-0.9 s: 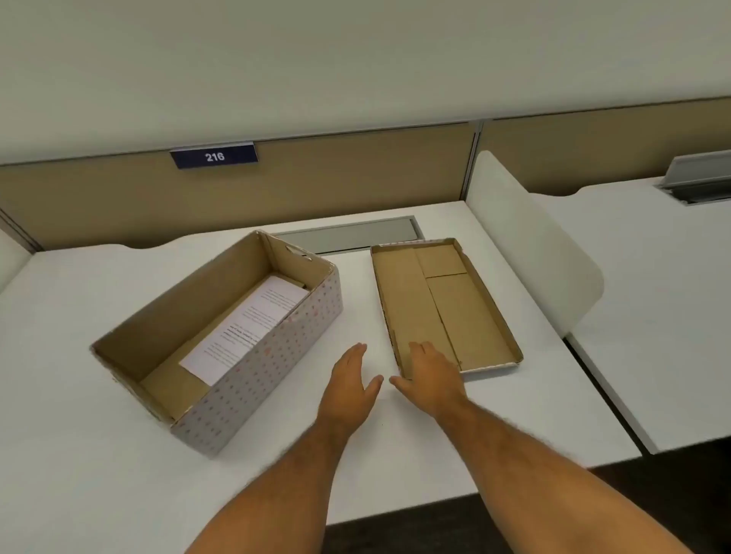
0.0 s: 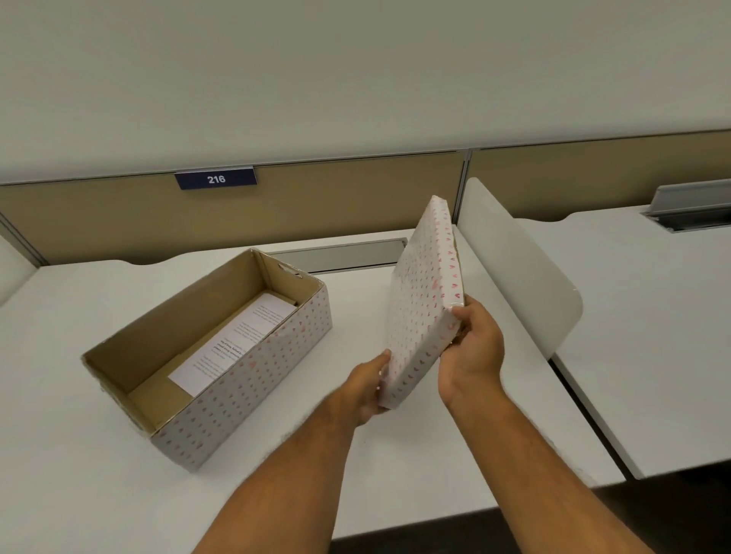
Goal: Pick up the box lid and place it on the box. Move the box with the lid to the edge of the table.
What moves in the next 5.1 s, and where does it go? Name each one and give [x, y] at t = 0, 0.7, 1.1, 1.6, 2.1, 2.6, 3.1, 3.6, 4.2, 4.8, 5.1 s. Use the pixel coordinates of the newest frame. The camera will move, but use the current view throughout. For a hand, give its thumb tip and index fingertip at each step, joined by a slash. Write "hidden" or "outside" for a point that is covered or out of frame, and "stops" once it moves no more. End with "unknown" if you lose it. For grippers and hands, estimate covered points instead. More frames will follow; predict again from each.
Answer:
white box lid with pink hearts: [423, 299] [271, 290] [187, 326] [182, 328] [187, 329] [188, 331] [205, 329] [204, 332] [182, 318] outside outside
cardboard box with heart pattern: [214, 355] [214, 355] [214, 355] [214, 355] [214, 355] [214, 355] [214, 355] [146, 439] [126, 413] outside outside
left hand: [385, 348]/[395, 366] [193, 283]/[194, 275] [122, 317]/[123, 305] [120, 331]/[123, 324] [127, 343]/[129, 329] [114, 358]/[128, 332] [170, 322]/[174, 296] [162, 322]/[163, 297] [135, 314]/[129, 300] outside outside
right hand: [451, 309]/[445, 289] [264, 361]/[274, 370] [155, 391]/[184, 412] [142, 400]/[184, 412] [145, 408]/[180, 390] [134, 416]/[194, 396] [216, 348]/[267, 319] [218, 348]/[264, 320] [183, 335]/[226, 317] outside/[38, 267] [7, 287]/[35, 266]

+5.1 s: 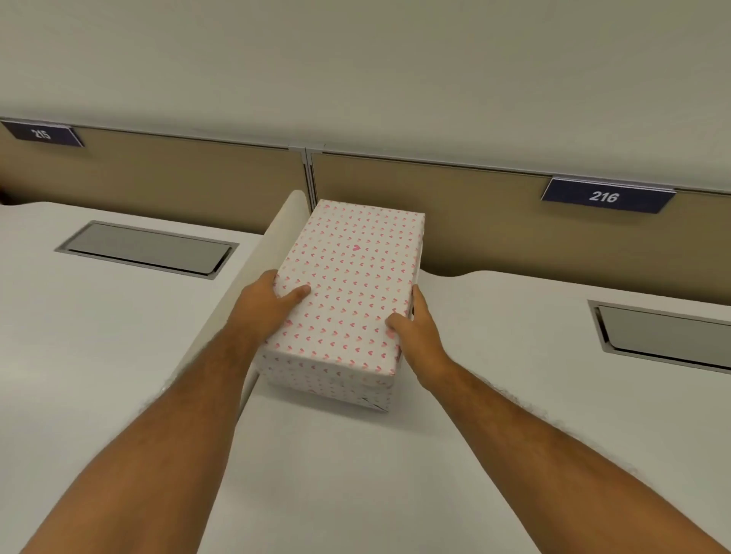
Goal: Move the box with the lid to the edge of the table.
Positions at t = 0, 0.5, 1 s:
white box lid with pink hearts: [348, 282] [348, 279] [334, 269]
cardboard box with heart pattern: [331, 386] [351, 387] [341, 372]
left hand: [308, 284]/[282, 275] [323, 331]/[311, 315] [317, 331]/[300, 301]
right hand: [382, 314]/[398, 285] [370, 350]/[394, 317] [352, 329]/[379, 296]

